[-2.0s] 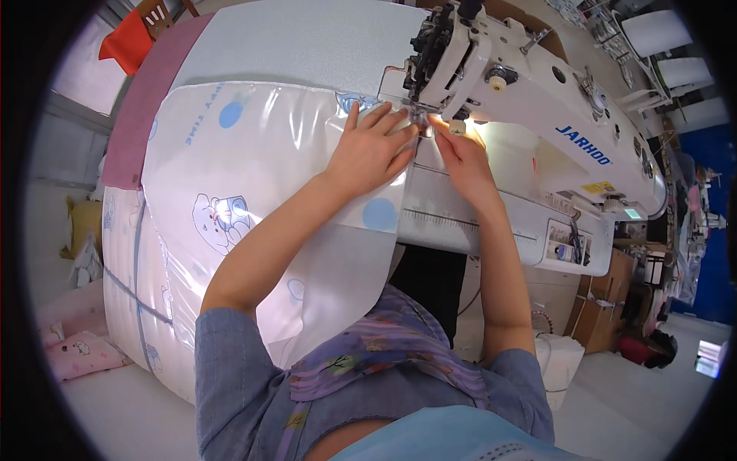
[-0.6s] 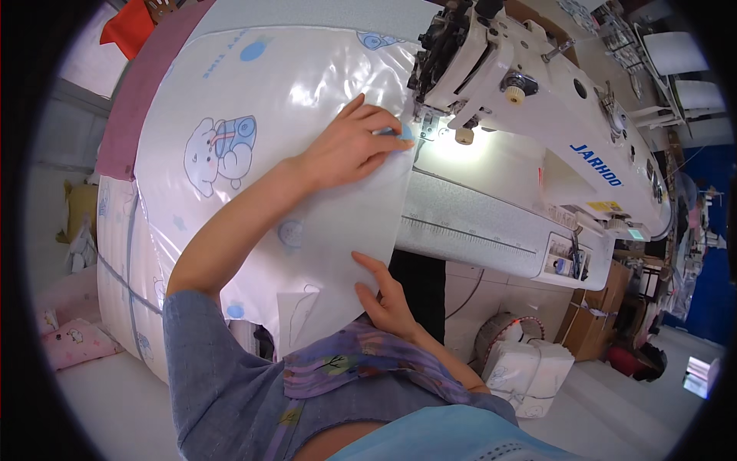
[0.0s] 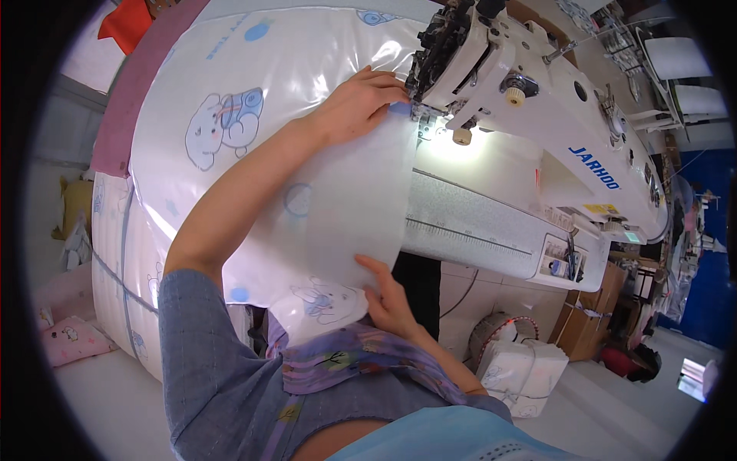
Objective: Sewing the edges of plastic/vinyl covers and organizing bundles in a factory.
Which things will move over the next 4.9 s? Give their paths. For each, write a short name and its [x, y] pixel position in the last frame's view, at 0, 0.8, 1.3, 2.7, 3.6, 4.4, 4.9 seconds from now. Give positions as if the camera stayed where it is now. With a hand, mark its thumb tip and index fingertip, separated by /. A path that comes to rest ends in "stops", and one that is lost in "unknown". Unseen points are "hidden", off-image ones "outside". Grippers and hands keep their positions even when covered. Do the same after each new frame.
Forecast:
glossy bear-print vinyl cover: [282, 150] [388, 245] [398, 230] [350, 196] [327, 146] [329, 93] [339, 106]
left hand: [381, 109]/[404, 104] [407, 177]/[405, 129] [399, 176]/[405, 151] [272, 316]/[274, 302] [242, 275]/[256, 265] [194, 161]/[190, 167] [346, 254]/[363, 240]
right hand: [371, 290]/[363, 258] [434, 227]/[417, 189] [441, 205]/[423, 172] [427, 186]/[425, 151] [434, 263]/[430, 241] [448, 184]/[432, 164] [447, 168]/[434, 149]

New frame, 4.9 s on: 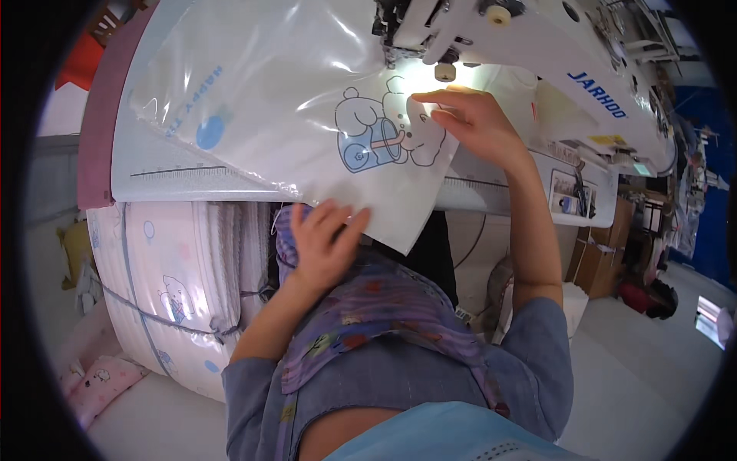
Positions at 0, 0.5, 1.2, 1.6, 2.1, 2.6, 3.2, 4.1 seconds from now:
glossy bear-print vinyl cover: [305, 75] [301, 52] outside outside [224, 79] [217, 73] [245, 27] [243, 8]
left hand: [343, 225]/[358, 208] [320, 214]/[342, 198] [273, 62]/[277, 65] [343, 65]/[363, 51] [386, 129]/[380, 88] [388, 137]/[388, 93] [352, 113]/[384, 109] [344, 57]/[353, 45]
right hand: [434, 116]/[416, 98] [426, 135]/[405, 105] [409, 127]/[407, 91] [422, 109]/[419, 77] [435, 88]/[436, 85] [437, 80]/[437, 75] [461, 47]/[472, 24] [493, 104]/[493, 83]

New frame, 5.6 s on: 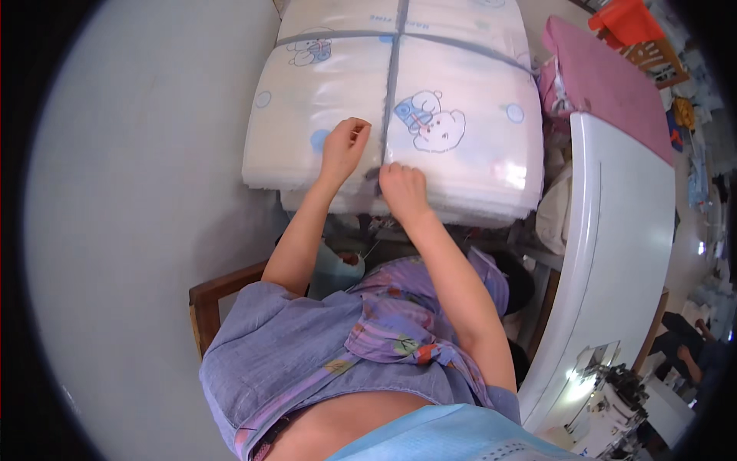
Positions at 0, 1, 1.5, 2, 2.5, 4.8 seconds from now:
gray fabric tie strip: [398, 35] [399, 50] [397, 55] [416, 44] outside [594, 251]
left hand: [370, 130]/[370, 127] [492, 72]/[479, 76] [489, 80]/[478, 84] [491, 68]/[482, 76] outside [545, 182]/[550, 201]
right hand: [384, 178]/[391, 177] [479, 159]/[489, 144] [526, 86]/[522, 89] [574, 109]/[578, 102] [449, 168]/[470, 143] unknown

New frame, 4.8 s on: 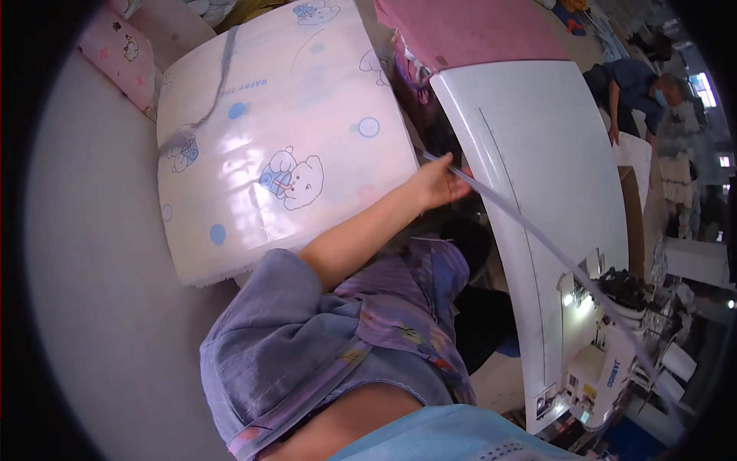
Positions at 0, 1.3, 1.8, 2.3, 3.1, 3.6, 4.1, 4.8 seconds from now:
gray fabric tie strip: [507, 210] [516, 371] [522, 374] [523, 407] [575, 293] [451, 214] [445, 136] hidden
left hand: [446, 153]/[460, 167] [386, 267]/[386, 265] [418, 239]/[427, 251] [497, 411]/[506, 408] [496, 265]/[505, 260] [486, 234]/[494, 235] [492, 155]/[496, 156] [407, 248]/[413, 243]
right hand: [681, 390]/[688, 365] [500, 372]/[504, 357] [589, 450]/[602, 435] [527, 381]/[508, 365] unknown

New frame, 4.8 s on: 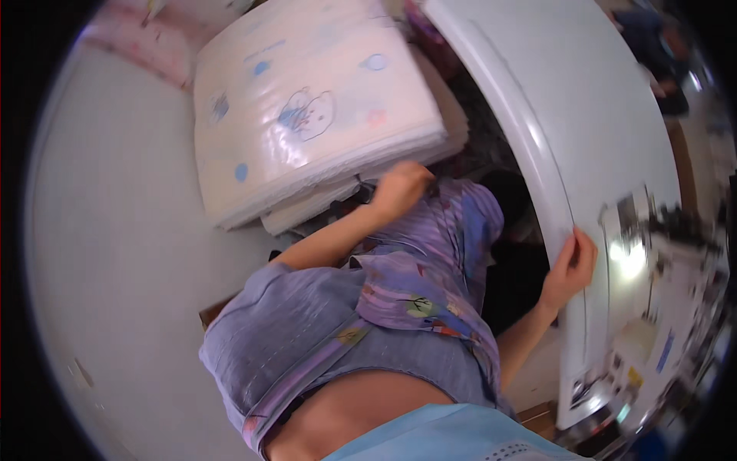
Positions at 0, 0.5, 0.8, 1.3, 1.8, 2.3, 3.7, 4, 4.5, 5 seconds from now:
glossy bear-print vinyl sheet: [305, 98] [305, 98] [305, 98] [307, 93] [298, 89] [299, 87] [451, 58] [577, 129] [558, 102] [575, 127]
left hand: [420, 181]/[427, 175] [380, 151]/[391, 113] [388, 136]/[391, 100] [385, 124]/[381, 102] [376, 108]/[371, 113] [381, 121]/[383, 102] [596, 112]/[597, 95] [616, 137]/[624, 122] [627, 151]/[622, 140] [623, 151]/[619, 138]
right hand: [572, 236]/[575, 227] [559, 259]/[560, 251] [555, 260]/[558, 252] [555, 260]/[558, 251] [556, 258]/[558, 250] [557, 256]/[560, 247] [508, 202]/[544, 181] [501, 240]/[536, 227] [504, 243]/[534, 241] [496, 238]/[497, 230]

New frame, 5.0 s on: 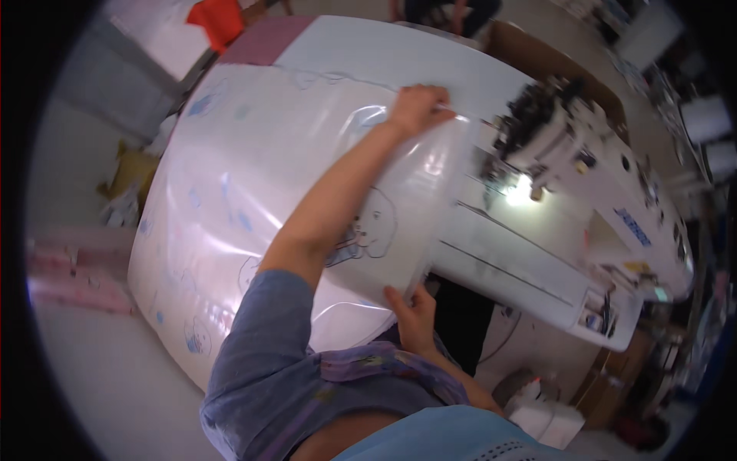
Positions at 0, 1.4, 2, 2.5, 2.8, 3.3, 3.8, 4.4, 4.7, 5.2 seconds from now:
glossy bear-print vinyl sheet: [305, 196] [319, 210] [329, 218] [331, 209] [336, 200] [341, 187] [333, 211] [334, 226] [335, 206] [357, 170]
left hand: [452, 115]/[442, 108] [461, 182]/[462, 167] [482, 200]/[484, 177] [468, 231]/[475, 213] [467, 224]/[476, 199] [475, 207]/[480, 180] [259, 283]/[270, 274] [179, 254]/[190, 247] [184, 244]/[193, 240] [202, 198]/[207, 196]
right hand: [387, 290]/[389, 280] [381, 332]/[380, 305] [386, 357]/[392, 327] [410, 336]/[416, 311] [411, 324]/[420, 296] [421, 299]/[431, 273] [397, 353]/[411, 321] [401, 363]/[418, 334] [401, 359]/[416, 326] [425, 314]/[440, 279]

